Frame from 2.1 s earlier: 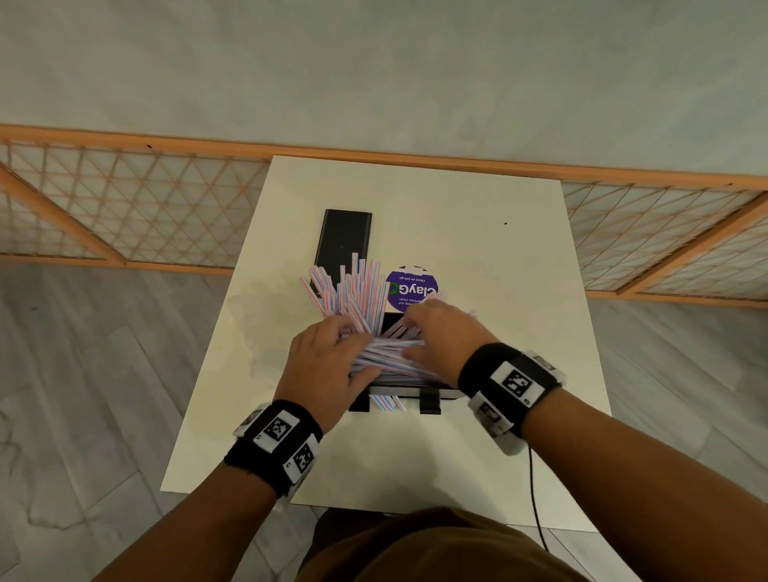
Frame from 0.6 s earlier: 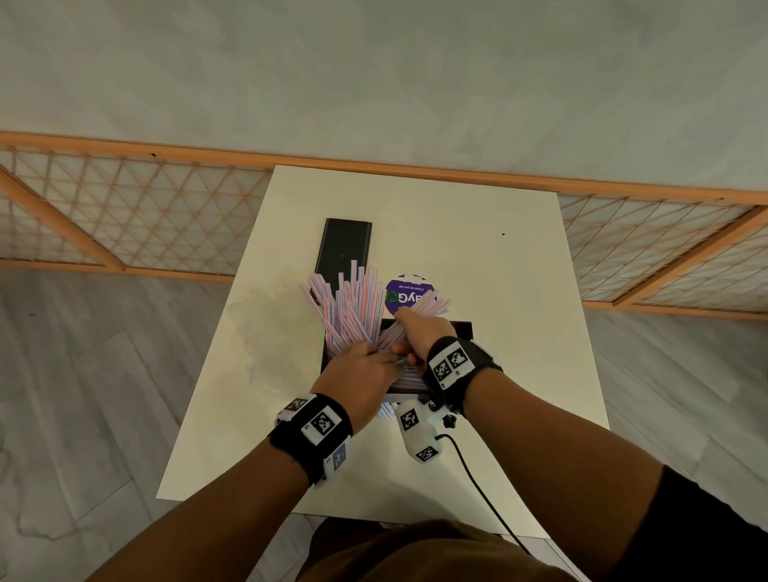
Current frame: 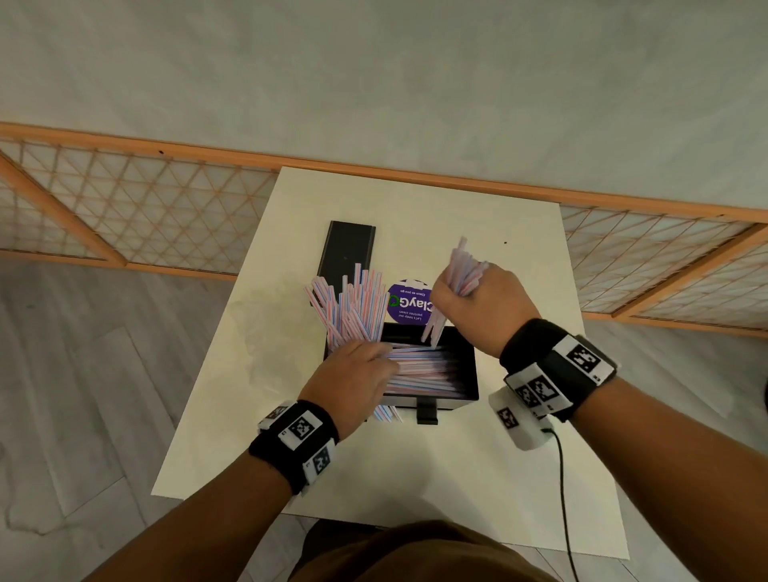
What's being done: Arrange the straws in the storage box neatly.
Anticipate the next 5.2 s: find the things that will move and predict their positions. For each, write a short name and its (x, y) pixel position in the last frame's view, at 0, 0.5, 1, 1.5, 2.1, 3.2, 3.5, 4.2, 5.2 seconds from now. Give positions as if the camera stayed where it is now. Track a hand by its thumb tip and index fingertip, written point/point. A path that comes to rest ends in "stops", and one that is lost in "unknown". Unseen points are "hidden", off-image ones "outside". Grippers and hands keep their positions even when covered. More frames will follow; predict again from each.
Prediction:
bunch of pink and blue striped straws: (406, 360) (365, 355) (373, 358) (374, 367) (375, 362) (377, 351) (382, 347) (392, 356) (375, 372)
left hand: (385, 377)/(397, 367) (339, 352)/(339, 324) (375, 381)/(355, 337) (360, 377)/(360, 356) (363, 381)/(350, 335) (380, 385)/(383, 382) (379, 382)/(382, 386) (372, 373)/(371, 362) (364, 375)/(344, 346)
right hand: (438, 286)/(460, 304) (384, 356)/(392, 347) (391, 390)/(395, 352) (398, 404)/(393, 378) (397, 384)/(400, 348) (352, 333)/(364, 301) (375, 316)/(379, 307) (397, 265)/(403, 265) (364, 347)/(365, 346)

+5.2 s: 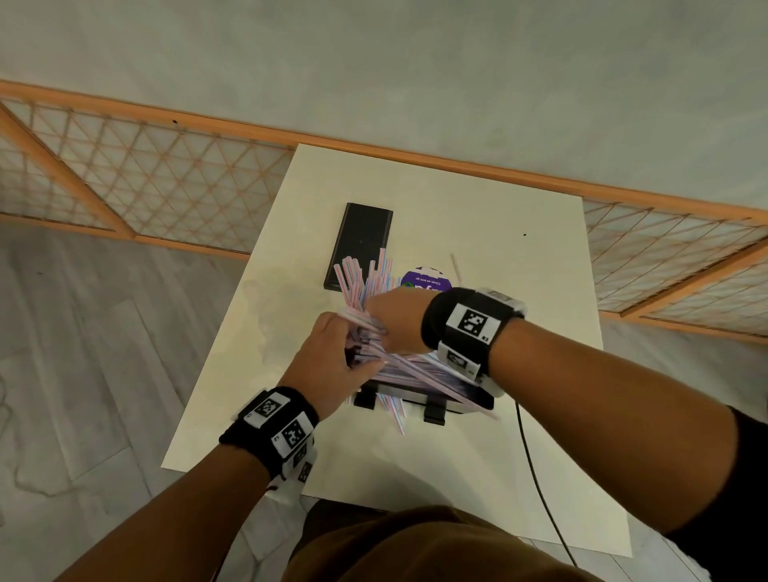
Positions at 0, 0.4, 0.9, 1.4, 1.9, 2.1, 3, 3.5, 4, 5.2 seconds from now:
bunch of pink and blue striped straws: (394, 360) (391, 351) (395, 349) (420, 355) (421, 353) (420, 350) (403, 351) (402, 356) (402, 356) (414, 363)
single pink striped straw: (457, 271) (457, 271) (457, 271) (457, 271) (466, 276) (460, 276) (400, 346) hidden hidden hidden
left hand: (382, 363)/(363, 332) (371, 353)/(349, 303) (382, 361)/(363, 315) (383, 360)/(371, 323) (380, 366)/(363, 324) (379, 363)/(362, 322) (374, 347)/(367, 319) (357, 344)/(365, 328) (395, 384)/(394, 330) (393, 373)/(399, 340)
right hand: (384, 334)/(386, 333) (401, 354)/(409, 330) (427, 365)/(422, 362) (488, 269)/(500, 278) (471, 320)/(478, 310) (472, 318)/(478, 310) (445, 359)/(446, 354) (434, 338)/(435, 335) (410, 351)/(423, 343) (423, 391)/(424, 364)

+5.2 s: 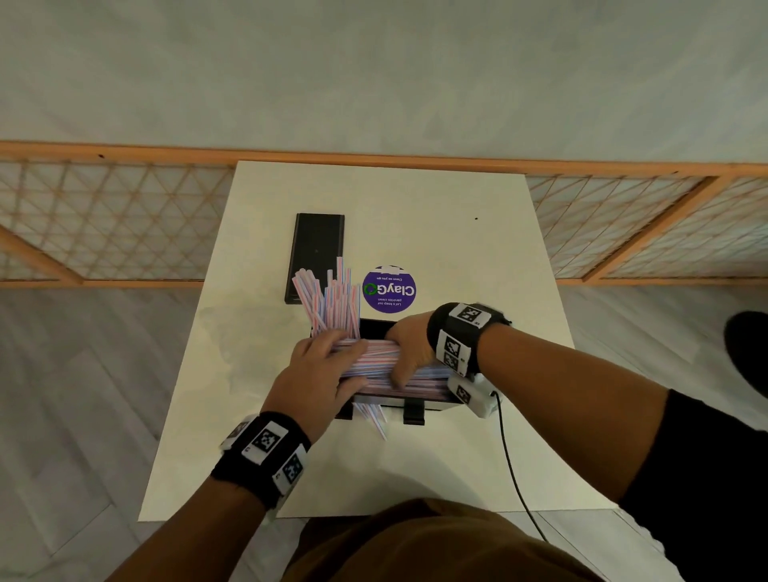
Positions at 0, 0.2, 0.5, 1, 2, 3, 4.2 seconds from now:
bunch of pink and blue striped straws: (382, 364) (381, 364) (381, 367) (367, 368) (374, 359) (371, 362) (366, 357)
left hand: (361, 378)/(362, 344) (358, 378)/(358, 341) (354, 380)/(343, 347) (348, 373)/(352, 357) (341, 369)/(340, 348) (341, 366)/(327, 339) (329, 325)/(290, 295)
right hand: (394, 391)/(393, 363) (394, 376)/(396, 348) (384, 357)/(394, 339) (325, 335)/(348, 347) (357, 291)/(374, 308) (337, 230)/(360, 249) (391, 345)/(400, 305)

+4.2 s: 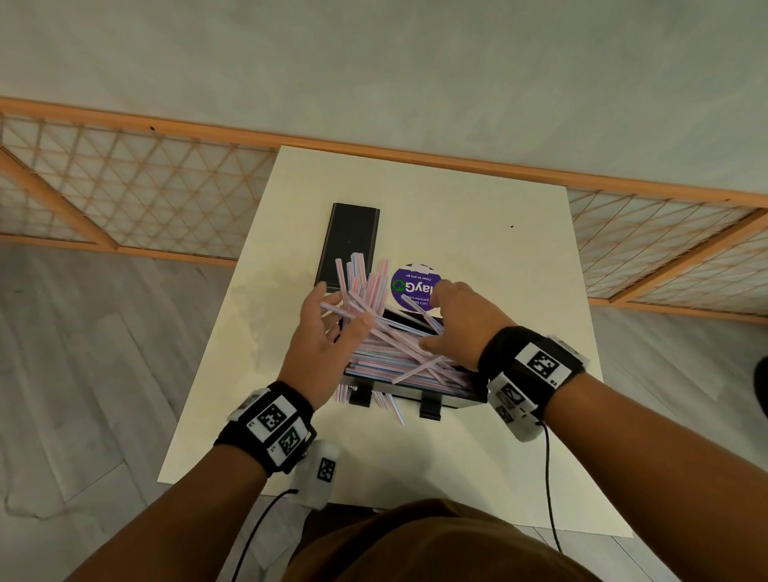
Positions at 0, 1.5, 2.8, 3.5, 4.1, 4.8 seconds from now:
bunch of pink and blue striped straws: (396, 352) (415, 352) (398, 355) (394, 348) (386, 353) (377, 348)
left hand: (366, 315)/(328, 281) (406, 351)/(412, 325) (382, 361)/(383, 346) (392, 372)/(362, 311) (390, 370)/(361, 318) (392, 367)/(325, 280)
right hand: (422, 343)/(434, 304) (430, 381)/(431, 379) (399, 318)/(404, 324) (403, 281)/(401, 289) (354, 320)/(366, 320) (336, 316)/(357, 313)

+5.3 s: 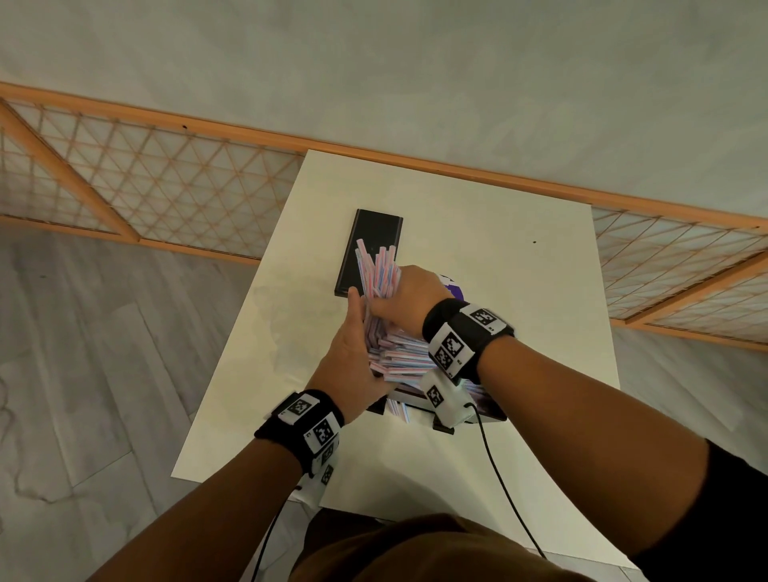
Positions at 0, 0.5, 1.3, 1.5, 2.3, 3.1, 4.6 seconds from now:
bunch of pink and blue striped straws: (398, 350) (416, 356) (416, 364) (398, 363) (403, 353) (404, 352) (408, 359)
left hand: (415, 376)/(355, 286) (408, 374)/(363, 286) (384, 367)/(373, 309) (390, 363)/(354, 294) (396, 368)/(360, 317) (419, 358)/(377, 298) (381, 305)/(374, 322)
right hand: (372, 295)/(389, 305) (407, 242)/(413, 258) (415, 327)/(420, 338) (398, 344)/(399, 337) (416, 375)/(418, 329) (407, 356)/(413, 335) (397, 319)/(395, 316)

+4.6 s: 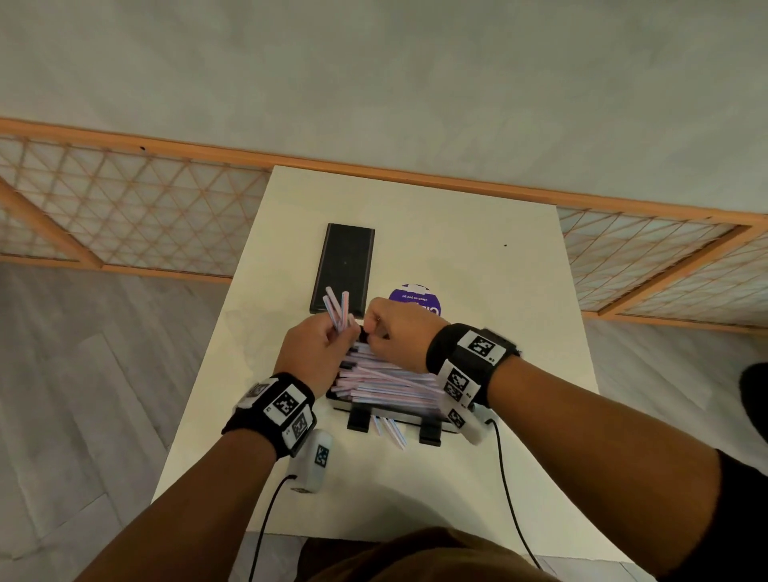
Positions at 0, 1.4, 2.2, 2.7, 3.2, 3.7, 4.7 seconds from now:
bunch of pink and blue striped straws: (386, 377) (391, 379) (400, 376) (402, 379) (394, 375) (395, 379) (404, 379)
left hand: (355, 324)/(350, 341) (336, 329)/(326, 333) (350, 330)/(340, 324) (356, 342)/(354, 337) (390, 391)/(372, 342) (360, 370)/(358, 332) (337, 406)/(329, 422)
right hand: (372, 337)/(370, 334) (401, 369)/(407, 357) (424, 367)/(418, 347) (418, 407)/(421, 375) (406, 406)/(407, 371) (417, 392)/(418, 365) (432, 419)/(443, 403)

